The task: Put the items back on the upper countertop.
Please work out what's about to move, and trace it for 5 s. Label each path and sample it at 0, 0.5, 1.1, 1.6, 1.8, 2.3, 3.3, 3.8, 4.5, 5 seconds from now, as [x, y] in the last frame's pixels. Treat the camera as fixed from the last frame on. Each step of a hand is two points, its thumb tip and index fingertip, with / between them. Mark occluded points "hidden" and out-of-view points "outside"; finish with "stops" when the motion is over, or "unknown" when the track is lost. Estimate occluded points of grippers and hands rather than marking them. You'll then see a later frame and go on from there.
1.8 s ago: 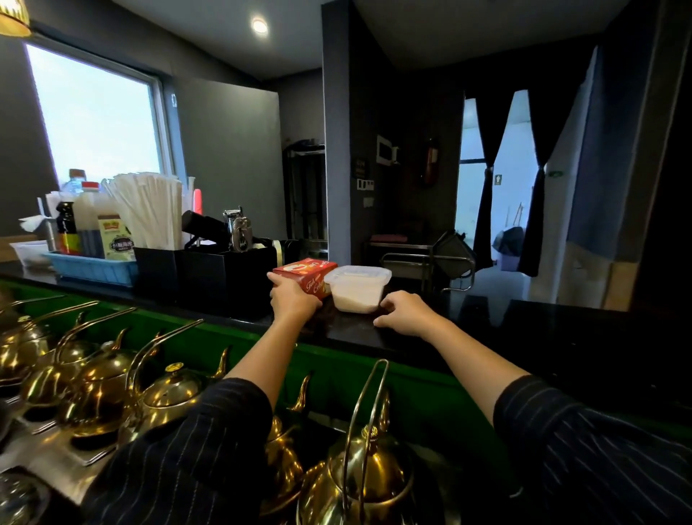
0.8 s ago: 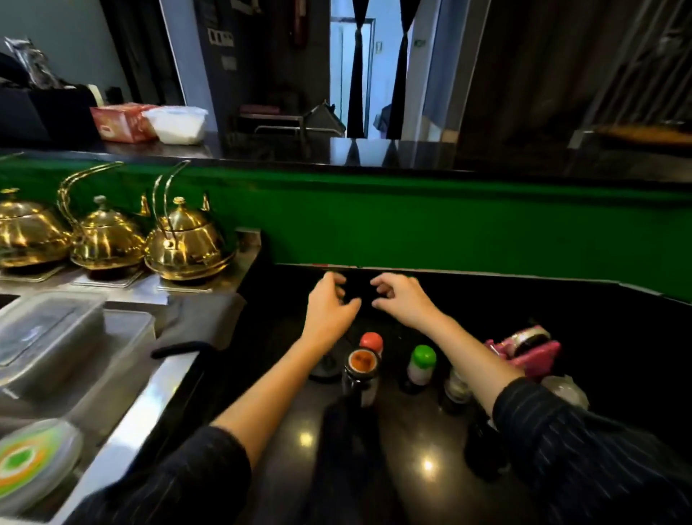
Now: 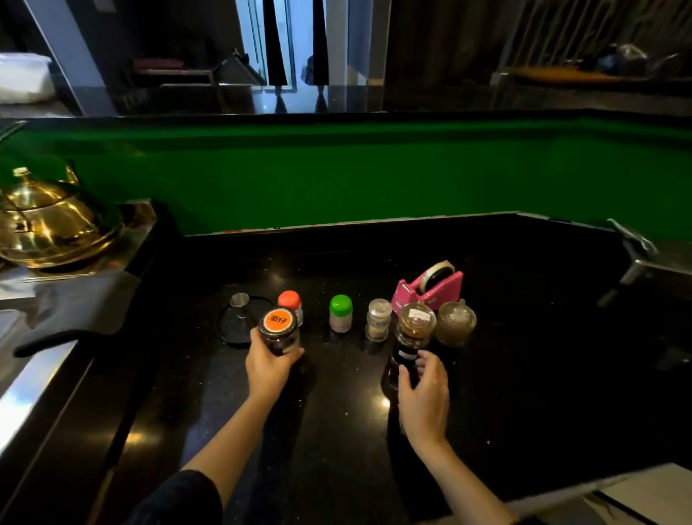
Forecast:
glass jar with orange-labelled black lid: [280, 332] [298, 354] [269, 305] [138, 100] [112, 55] [109, 50] hidden hidden [140, 66] [140, 66]
glass cruet of dark sauce with white label: [412, 339] [413, 333] [362, 288] [240, 108] [211, 69] [153, 48] [112, 61] stops
glass cruet of dark sauce: [452, 330] [452, 330] [452, 330] [452, 330] [452, 330] [452, 330] [452, 330] [452, 330] [454, 342] [432, 338]
left hand: [301, 352]/[274, 330] [323, 377]/[296, 342] [301, 328]/[269, 295] [171, 127]/[133, 97] [141, 79]/[104, 54] [132, 68]/[102, 51] [86, 90]/[78, 77] [294, 178]/[294, 162] [393, 329]/[371, 289] [450, 349]/[430, 320]
right hand: [402, 368]/[416, 351] [387, 351]/[420, 331] [334, 313]/[358, 290] [214, 137]/[238, 116] [186, 92]/[210, 75] [128, 59]/[150, 45] [116, 88]/[144, 72] [325, 165]/[333, 148] [437, 364]/[448, 320] [418, 362]/[415, 336]

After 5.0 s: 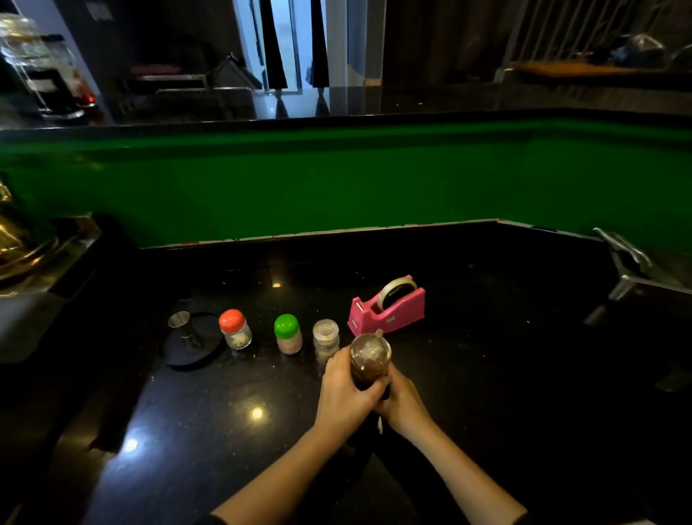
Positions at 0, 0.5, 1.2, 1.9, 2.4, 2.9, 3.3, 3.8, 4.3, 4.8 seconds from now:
glass cruet of dark sauce: [370, 368] [283, 383] [57, 196] outside outside stops
small clear spice shaker: [325, 340] [328, 341] [188, 194] [83, 72] [100, 82] stops
left hand: [388, 382]/[371, 347] [307, 391]/[282, 358] [68, 186]/[51, 167] outside outside [4, 43]/outside outside [49, 121]/[22, 107] [222, 294]/[206, 270] [252, 340]/[238, 318]
right hand: [359, 393]/[359, 362] [320, 366]/[337, 328] [165, 210]/[184, 193] [55, 76]/[88, 66] [81, 89]/[107, 80] [87, 92]/[107, 79] [91, 95]/[114, 84] [97, 133]/[118, 97] [234, 300]/[251, 258] [282, 350]/[287, 322]

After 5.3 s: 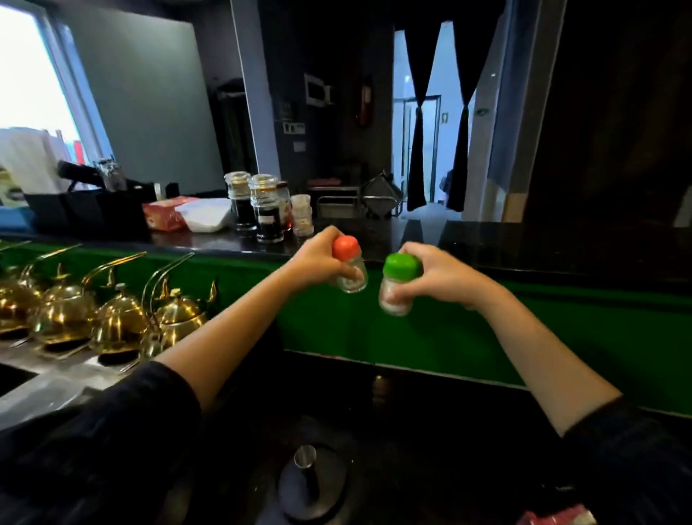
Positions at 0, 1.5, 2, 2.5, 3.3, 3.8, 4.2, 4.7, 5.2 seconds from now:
red-capped shaker: [349, 263] [328, 218] stops
green-capped shaker: [399, 284] [360, 220] stops
steel jigger: [307, 469] [306, 463] [320, 438] [369, 257] [411, 214] [417, 218] stops
small round black tray: [313, 486] [313, 486] [330, 462] [383, 300] [416, 242] [421, 244] [412, 237] stops
pink tape dispenser: [557, 516] [557, 516] [557, 516] [557, 516] [557, 516] [557, 516] [557, 516] outside outside
left hand: [360, 277]/[347, 249] [314, 464]/[291, 429] [328, 453]/[322, 438] [384, 269]/[371, 261] [425, 218]/[411, 216] [422, 228]/[408, 218] [495, 282]/[482, 252] outside/[534, 507] outside/[614, 515]
right hand: [387, 299]/[394, 274] [319, 507]/[326, 470] [337, 493]/[340, 484] [393, 331]/[401, 321] [428, 245]/[434, 240] [433, 242]/[435, 235] [528, 337]/[525, 289] outside/[598, 491] outside

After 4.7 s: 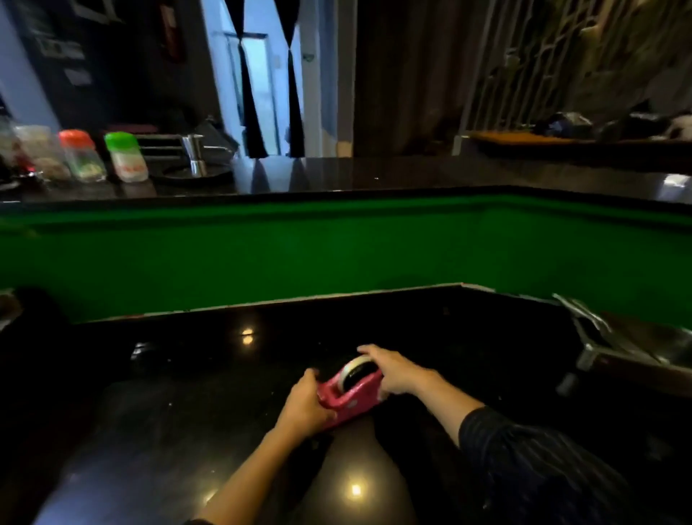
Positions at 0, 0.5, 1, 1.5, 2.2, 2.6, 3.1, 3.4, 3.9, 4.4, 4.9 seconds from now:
pink tape dispenser: [351, 392] [390, 354] [491, 149] [484, 146] [487, 142] [495, 145] [494, 145] [490, 145] [500, 137] [454, 143] hidden
left hand: [338, 414]/[321, 377] [360, 379]/[349, 356] [431, 181]/[426, 148] [448, 168]/[438, 145] [483, 168]/[452, 149] [490, 172]/[469, 160] [489, 172]/[466, 158] [491, 172]/[464, 154] [450, 154]/[433, 142] [137, 224]/[106, 191] outside
right hand: [380, 397]/[362, 350] [405, 368]/[400, 335] [485, 175]/[486, 132] [484, 160]/[475, 127] [477, 165]/[469, 154] [485, 153]/[472, 153] [488, 150]/[472, 150] [486, 153]/[472, 152] [501, 142]/[495, 145] [171, 216]/[214, 179] outside

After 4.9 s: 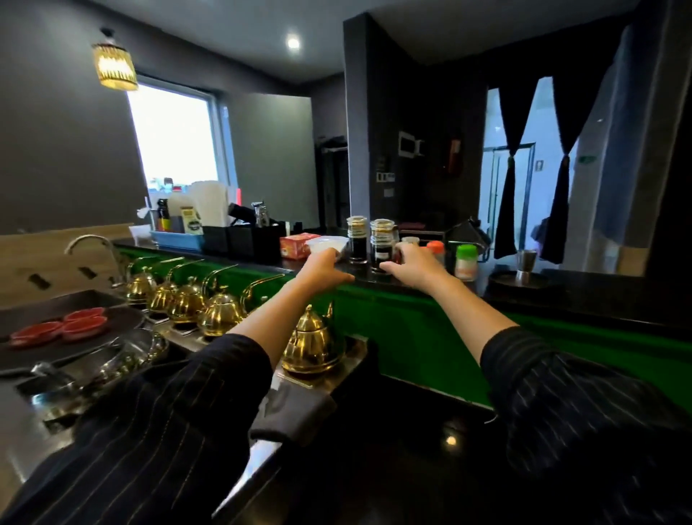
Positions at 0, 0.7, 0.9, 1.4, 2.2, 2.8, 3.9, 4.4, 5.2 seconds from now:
red cardboard box: [296, 246] [286, 240] [293, 241] [287, 242] [280, 240] [280, 237] [272, 238] stops
white plastic lidded container: [328, 246] [316, 245] [319, 247] [312, 248] stops
left hand: [354, 277]/[338, 257] [284, 249]/[273, 237] [297, 247]/[278, 229] [299, 247]/[279, 245] [290, 248]/[271, 240] [288, 241]/[280, 237] [254, 229]/[249, 229] [262, 233]/[262, 227] [284, 242]/[289, 236]
right hand: [379, 264]/[395, 257] [319, 256]/[321, 239] [323, 255]/[320, 235] [316, 255]/[319, 230] [314, 252]/[322, 231] [310, 248]/[321, 232] [307, 247]/[316, 232] [307, 247]/[316, 232] [310, 244]/[314, 238]

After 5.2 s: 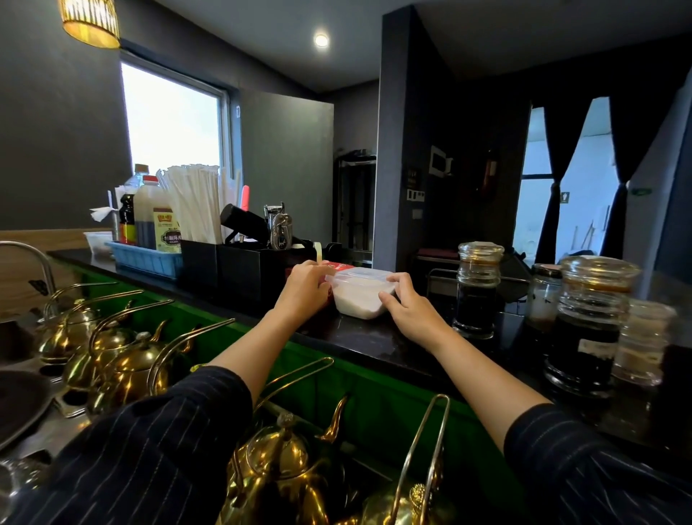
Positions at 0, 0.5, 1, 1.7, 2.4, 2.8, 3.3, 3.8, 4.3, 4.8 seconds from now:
glass cruet of dark sauce with white label: [588, 326] [588, 326] [588, 326] [525, 315] [460, 285] [457, 286] [458, 284] [454, 286] stops
glass cruet of dark sauce: [477, 290] [477, 290] [476, 291] [449, 288] [418, 282] [415, 282] stops
left hand: [325, 282]/[335, 269] [339, 275]/[350, 247] [493, 310]/[458, 288] [473, 317]/[444, 297] [428, 308]/[411, 308] [424, 308]/[411, 308] [432, 309]/[411, 310] [422, 311]/[406, 311] stops
right hand: [382, 291]/[385, 280] [389, 308]/[396, 285] [583, 359]/[638, 336] [504, 341]/[551, 314] [441, 313]/[472, 292] [444, 310]/[469, 294] [446, 309]/[466, 293] [440, 312]/[461, 290] stops

